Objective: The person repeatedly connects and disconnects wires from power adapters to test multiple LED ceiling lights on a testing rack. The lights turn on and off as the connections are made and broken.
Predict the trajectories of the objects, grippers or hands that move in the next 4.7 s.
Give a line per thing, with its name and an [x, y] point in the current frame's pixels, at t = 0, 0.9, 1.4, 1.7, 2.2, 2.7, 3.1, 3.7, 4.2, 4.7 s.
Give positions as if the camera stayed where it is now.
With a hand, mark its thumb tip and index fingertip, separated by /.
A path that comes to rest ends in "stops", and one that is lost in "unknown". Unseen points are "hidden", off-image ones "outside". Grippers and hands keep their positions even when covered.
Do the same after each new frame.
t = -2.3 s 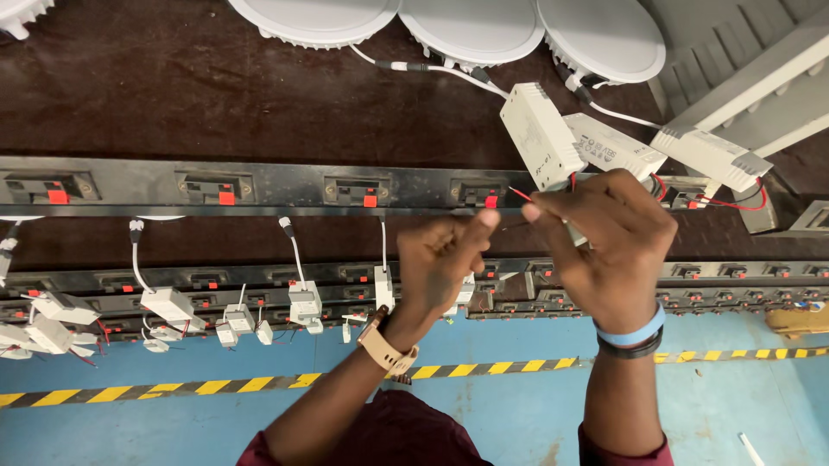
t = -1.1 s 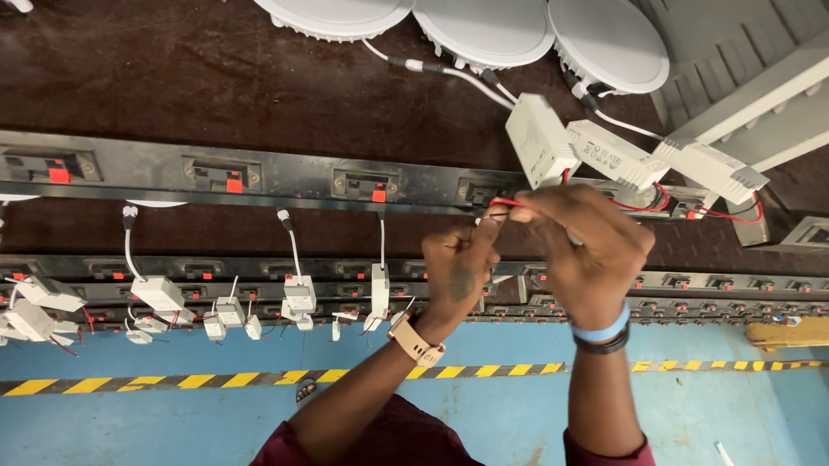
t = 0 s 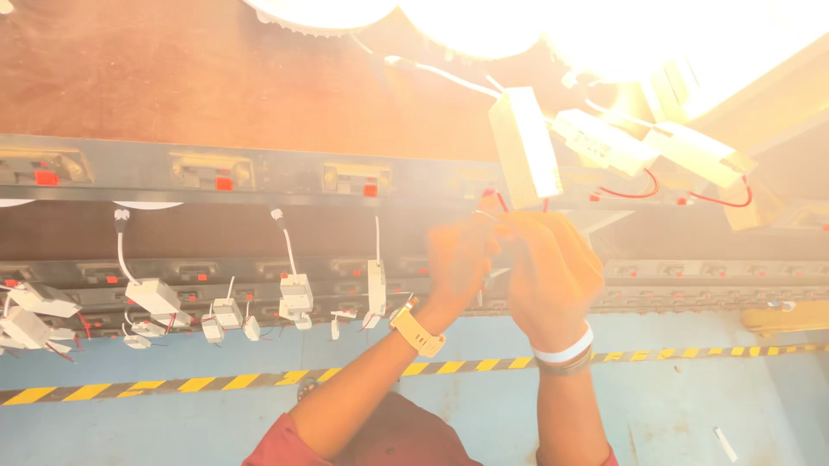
white power adapter: [523, 146] [579, 142] [622, 153] [640, 161] [671, 174] [686, 174] [606, 155] stops
left hand: [488, 218]/[499, 247] [522, 224]/[530, 267] [535, 238]/[535, 288] [552, 249]/[552, 299] [575, 264]/[576, 315] [589, 267]/[582, 321] [471, 241]/[493, 275] outside outside/[45, 265] [43, 431]/[55, 333]
right hand: [525, 232]/[512, 221] [560, 239]/[559, 226] [590, 239]/[611, 225] [601, 241]/[624, 238] [627, 270]/[654, 263] [647, 275]/[669, 260] [531, 260]/[550, 250] outside outside outside

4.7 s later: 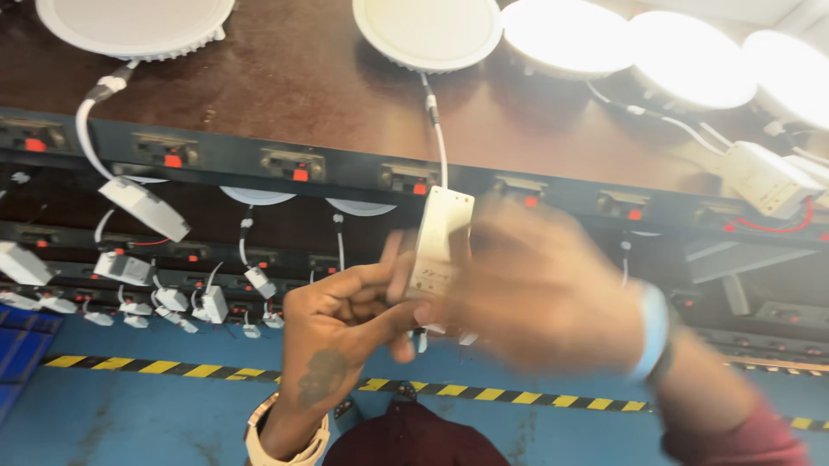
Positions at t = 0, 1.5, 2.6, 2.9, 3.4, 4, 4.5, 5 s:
white power adapter: [439, 246] [623, 178] [635, 167] [637, 167] [634, 167] stops
left hand: [416, 307]/[414, 255] [597, 264]/[590, 246] [602, 293]/[617, 235] [580, 284]/[614, 223] [561, 284]/[616, 223] [582, 277]/[601, 219] [544, 272]/[603, 221] [533, 272]/[597, 238]
right hand: [444, 310]/[416, 248] [644, 217]/[665, 209] [658, 214]/[670, 206] [657, 217]/[671, 211] [651, 218]/[664, 211] [644, 212]/[666, 191] [631, 219]/[645, 210] [629, 221]/[642, 211]

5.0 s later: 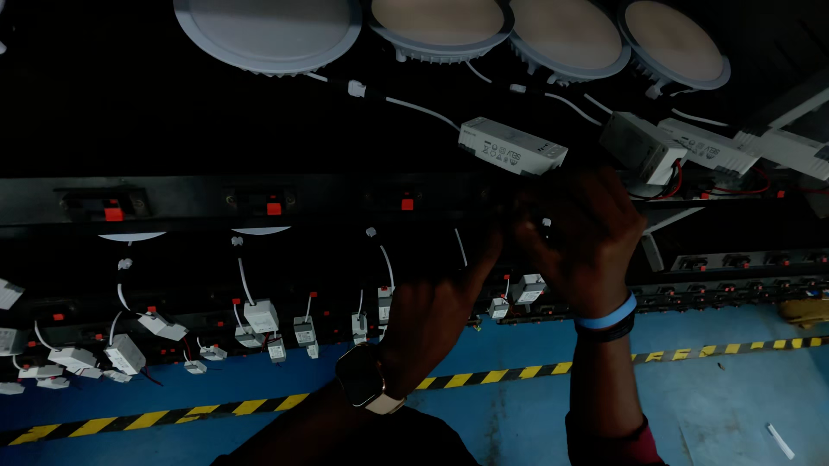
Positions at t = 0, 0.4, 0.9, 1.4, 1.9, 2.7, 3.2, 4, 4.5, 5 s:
white power adapter: hidden hidden outside outside outside [53, 277] [138, 237] [336, 126] [318, 145] [273, 144]
round white LED ceiling light: hidden outside outside outside outside [44, 18] stops
left hand: [446, 271]/[497, 229] [446, 271]/[494, 216] [470, 296]/[461, 251] outside [20, 342]/[46, 288] [59, 392]/[95, 292] [119, 346]/[103, 316] [343, 309]/[348, 348] [337, 277]/[352, 294] [278, 216]/[315, 274]
right hand: [518, 209]/[528, 198] [521, 204]/[524, 192] [531, 196]/[539, 186] outside [134, 61]/[105, 29] [42, 421]/outside [201, 317]/[196, 294] [388, 166]/[389, 148] [358, 193]/[358, 175] [278, 209]/[277, 201]

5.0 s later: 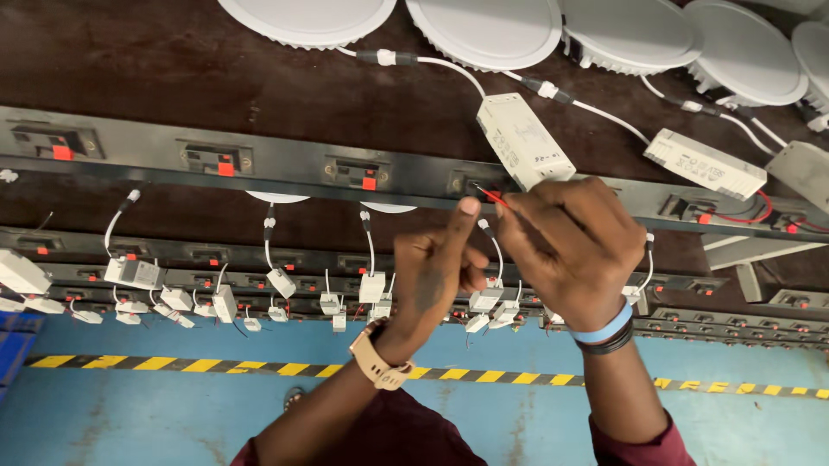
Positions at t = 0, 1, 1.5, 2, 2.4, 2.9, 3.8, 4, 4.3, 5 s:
white power adapter: [525, 142] [513, 135] [520, 145] [522, 137] [518, 135] hidden hidden hidden hidden [485, 147]
left hand: [467, 205]/[478, 263] [474, 205]/[492, 270] [492, 207]/[501, 271] [494, 204]/[503, 275] [494, 208]/[504, 270] [309, 252]/[341, 294] outside outside outside [11, 219]/[84, 162]
right hand: [500, 202]/[513, 196] [507, 199]/[514, 176] [512, 211]/[520, 205] [515, 205]/[520, 204] [521, 215]/[519, 196] [327, 198]/[326, 187] [162, 8]/[146, 3] outside outside outside

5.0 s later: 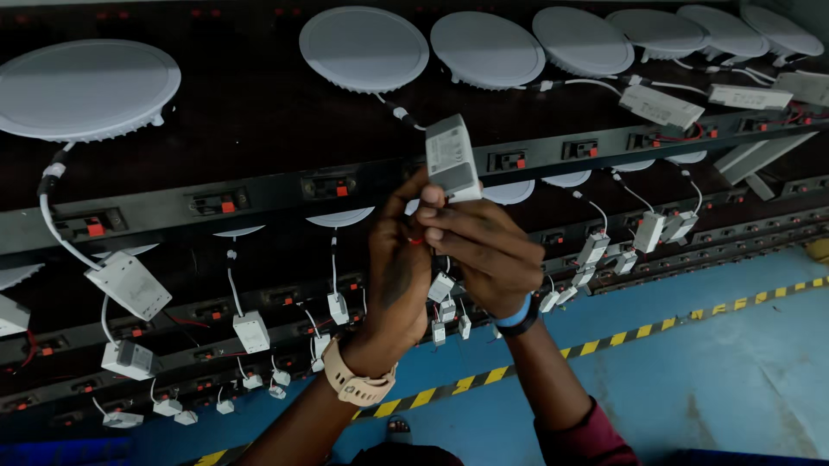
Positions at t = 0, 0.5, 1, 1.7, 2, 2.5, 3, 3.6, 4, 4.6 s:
white and grey power adapter: [452, 159] [522, 127] [539, 127] [540, 123] [541, 122] [541, 118] [530, 121] [528, 122] [527, 121] [526, 134]
left hand: [438, 212]/[435, 178] [479, 216]/[493, 210] [521, 192]/[529, 225] [515, 172]/[545, 221] [510, 171]/[538, 218] [501, 173]/[522, 221] [494, 169]/[523, 224] [497, 171]/[523, 221] [496, 174]/[525, 222] [401, 224]/[422, 241]
right hand: [432, 237]/[431, 229] [554, 133]/[552, 129] [553, 168]/[560, 160] [548, 166]/[553, 159] [547, 168]/[552, 159] [547, 164]/[548, 145] [522, 175]/[523, 167] [522, 175]/[529, 168] [510, 174]/[523, 165] [392, 157]/[387, 137]

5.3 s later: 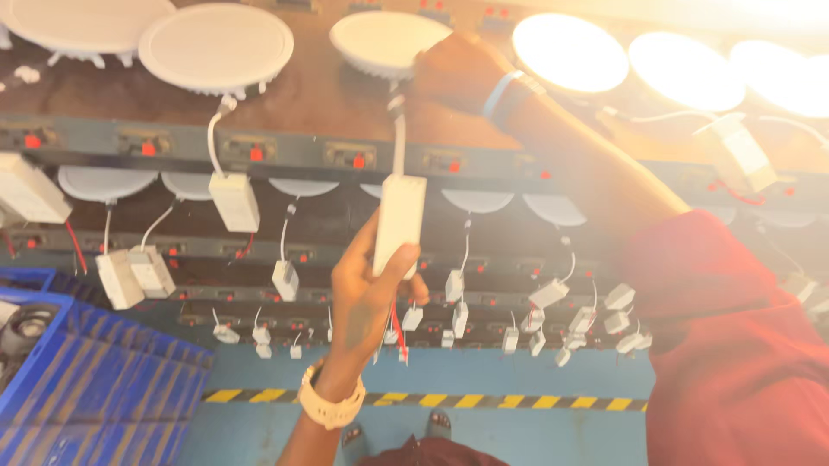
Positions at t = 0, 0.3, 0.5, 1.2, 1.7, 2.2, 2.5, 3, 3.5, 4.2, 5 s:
white power adapter: [399, 225] [442, 198] [464, 193] [575, 141] [587, 123] [586, 128] stops
round white LED ceiling light: [391, 43] [435, 44] [445, 46] stops
left hand: [408, 258]/[401, 219] [442, 241]/[442, 193] [448, 224]/[459, 197] [530, 190]/[526, 174] [494, 225]/[501, 230] [553, 185]/[546, 170] [518, 194]/[533, 200] [520, 177]/[520, 228] [516, 178]/[518, 232] [530, 178]/[528, 231] [534, 184]/[540, 229]
right hand: [436, 86]/[444, 74] [482, 74]/[475, 66] [512, 180]/[497, 161] [601, 172]/[585, 150] [583, 156]/[579, 137] [575, 179]/[575, 165] [568, 181]/[572, 172] [544, 186]/[554, 176] [539, 187]/[547, 176] [554, 175]/[559, 163] [558, 185]/[562, 177]

